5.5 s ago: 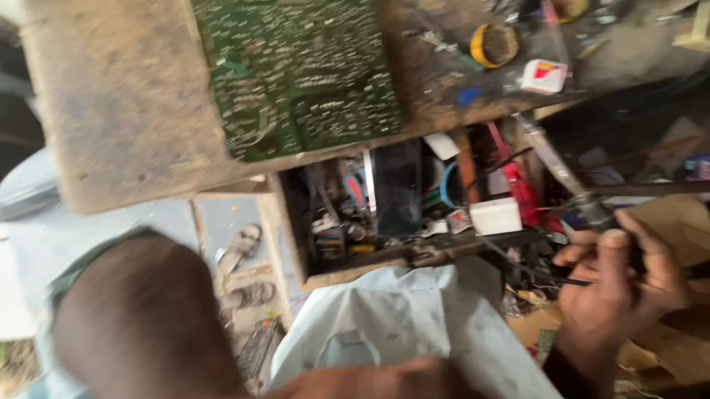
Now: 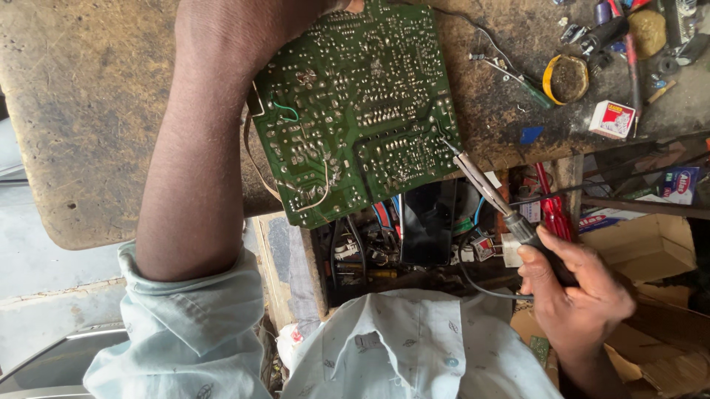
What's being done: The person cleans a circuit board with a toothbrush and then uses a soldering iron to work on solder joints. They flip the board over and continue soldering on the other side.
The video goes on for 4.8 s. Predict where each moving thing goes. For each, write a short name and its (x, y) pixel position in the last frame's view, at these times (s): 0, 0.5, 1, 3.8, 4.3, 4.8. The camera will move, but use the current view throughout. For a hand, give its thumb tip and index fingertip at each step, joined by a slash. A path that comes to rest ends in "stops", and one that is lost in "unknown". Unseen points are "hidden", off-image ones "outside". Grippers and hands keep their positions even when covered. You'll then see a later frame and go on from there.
green circuit board: hidden hidden (347, 99) (347, 99) (351, 66) (355, 32)
soldering iron: (517, 224) (554, 223) (683, 236) (454, 120) (452, 94) (427, 115)
right hand: (528, 248)/(542, 231) (574, 247)/(581, 232) (685, 286)/(678, 272) (484, 119)/(485, 110) (481, 95)/(485, 78) (454, 114)/(453, 92)

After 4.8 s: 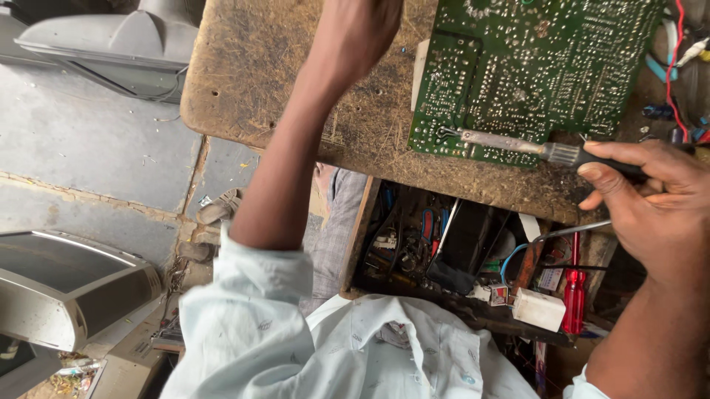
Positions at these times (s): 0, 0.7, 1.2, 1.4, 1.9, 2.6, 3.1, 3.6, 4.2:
green circuit board: (535, 61) (535, 61) (535, 61) (535, 61) (535, 61) (519, 69) (514, 69) (517, 67) (526, 72)
soldering iron: (560, 154) (547, 174) (545, 182) (602, 177) (613, 188) (565, 162) (530, 177) (514, 188) (519, 196)
yellow toothbrush: hidden (408, 136) (429, 139) (452, 178) (461, 244) (392, 101) (393, 103) (396, 101) (436, 128)
left hand: outside/(391, 1) (406, 182)/(397, 129) (402, 200)/(415, 142) (412, 222)/(425, 187) (430, 237)/(449, 213) (402, 133)/(390, 78) (405, 138)/(394, 81) (407, 131)/(392, 78) (409, 183)/(425, 128)
right hand: (586, 162)/(595, 146) (567, 188)/(578, 172) (567, 193)/(577, 182) (640, 206)/(639, 195) (655, 217)/(664, 209) (594, 189)/(613, 176) (568, 202)/(554, 183) (564, 230)/(528, 197) (559, 236)/(535, 207)

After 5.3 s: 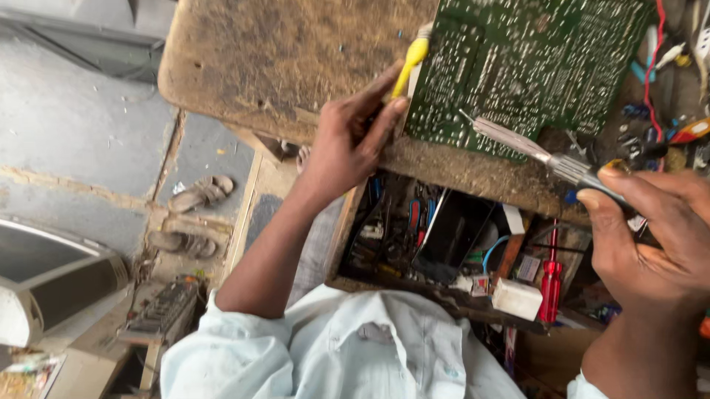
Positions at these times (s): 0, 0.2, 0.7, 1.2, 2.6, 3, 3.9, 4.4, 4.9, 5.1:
green circuit board: (527, 58) (527, 58) (530, 67) (530, 67) (528, 80) (528, 80) (534, 66) (530, 70) stops
soldering iron: (568, 170) (552, 173) (531, 181) (509, 197) (607, 210) (580, 199) (545, 168) (543, 157) (541, 151) (540, 150)
yellow toothbrush: (404, 80) (401, 87) (403, 94) (402, 94) (446, 165) (406, 113) (396, 89) (408, 103) stops
left hand: (401, 119)/(406, 85) (405, 117)/(400, 72) (411, 132)/(406, 72) (407, 131)/(404, 75) (416, 207)/(434, 168) (398, 143)/(400, 112) (407, 138)/(400, 66) (406, 148)/(412, 96) (406, 148)/(416, 105) (407, 146)/(414, 103)
right hand: (590, 197)/(613, 182) (571, 194)/(587, 179) (549, 206)/(556, 192) (540, 231)/(518, 213) (609, 255)/(647, 237) (598, 232)/(624, 219) (579, 173)/(583, 166) (570, 155)/(567, 157) (560, 150)/(561, 149) (557, 149)/(560, 147)

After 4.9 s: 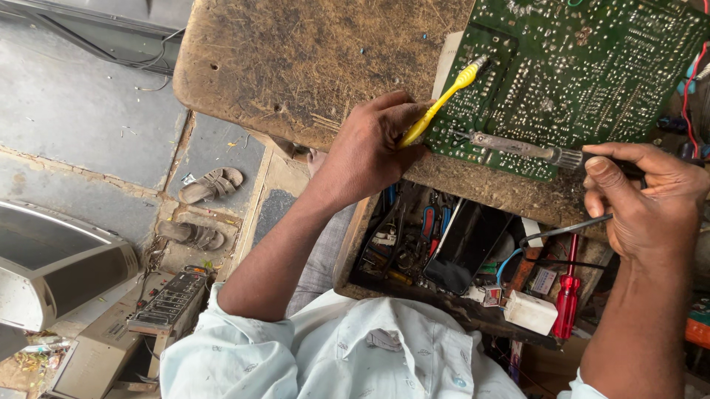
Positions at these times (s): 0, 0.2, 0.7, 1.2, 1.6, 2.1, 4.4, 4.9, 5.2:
green circuit board: (564, 75) (563, 75) (561, 74) (563, 75) (557, 96) stops
soldering iron: (568, 158) (568, 157) (570, 153) (569, 158) (563, 165) (560, 171) outside outside outside
yellow toothbrush: (433, 110) (433, 110) (432, 109) (433, 110) (423, 112) (446, 129) (421, 136) (429, 153) (485, 243)
left hand: (426, 152)/(439, 108) (427, 150)/(437, 106) (426, 149)/(439, 101) (426, 149)/(436, 102) (421, 154)/(408, 88) (421, 183)/(437, 126) (422, 114)/(419, 86) (428, 132)/(423, 102) (453, 260)/(476, 247)
right hand: (589, 158)/(590, 157) (587, 157)/(590, 156) (589, 154)/(597, 145) (590, 159)/(597, 148) (581, 169)/(587, 162) (576, 175)/(584, 164) outside outside (600, 303)/(656, 294)

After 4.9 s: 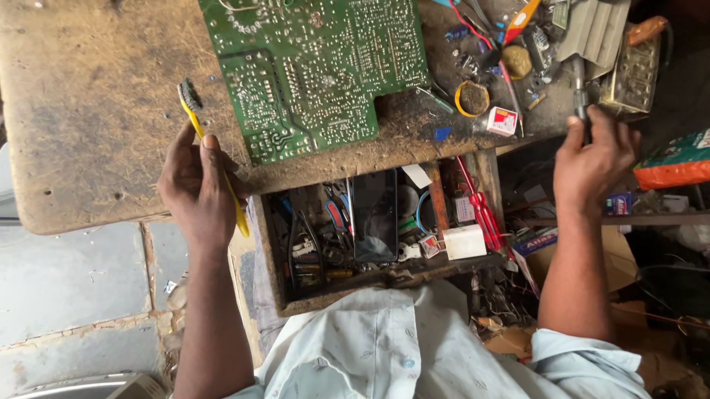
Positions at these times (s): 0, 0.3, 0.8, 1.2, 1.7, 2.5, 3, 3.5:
green circuit board: (316, 53) (316, 53) (316, 53) (316, 53) (295, 29) (197, 87) (218, 109) (212, 103)
soldering iron: (580, 100) (549, 98) (549, 98) (549, 98) (549, 98) hidden hidden hidden
yellow toothbrush: (213, 157) (318, 196) (286, 207) (289, 246) stops
small green-handled screwdriver: (437, 100) (437, 100) (437, 100) (437, 100) (420, 89) (426, 140) (384, 173) (350, 177)
left hand: (208, 142)/(197, 121) (313, 225)/(318, 204) (311, 222)/(276, 186) (329, 161)/(299, 106) (330, 128)/(325, 78) (84, 116)/(131, 97) (228, 189)/(251, 209) (308, 182)/(286, 134)
right hand: (582, 125)/(592, 111) (447, 184)/(469, 150) (410, 183)/(420, 158) (419, 113)/(424, 107) (435, 110)/(437, 112) (430, 149)/(433, 143) (391, 177)/(382, 163) (351, 186)/(352, 172)

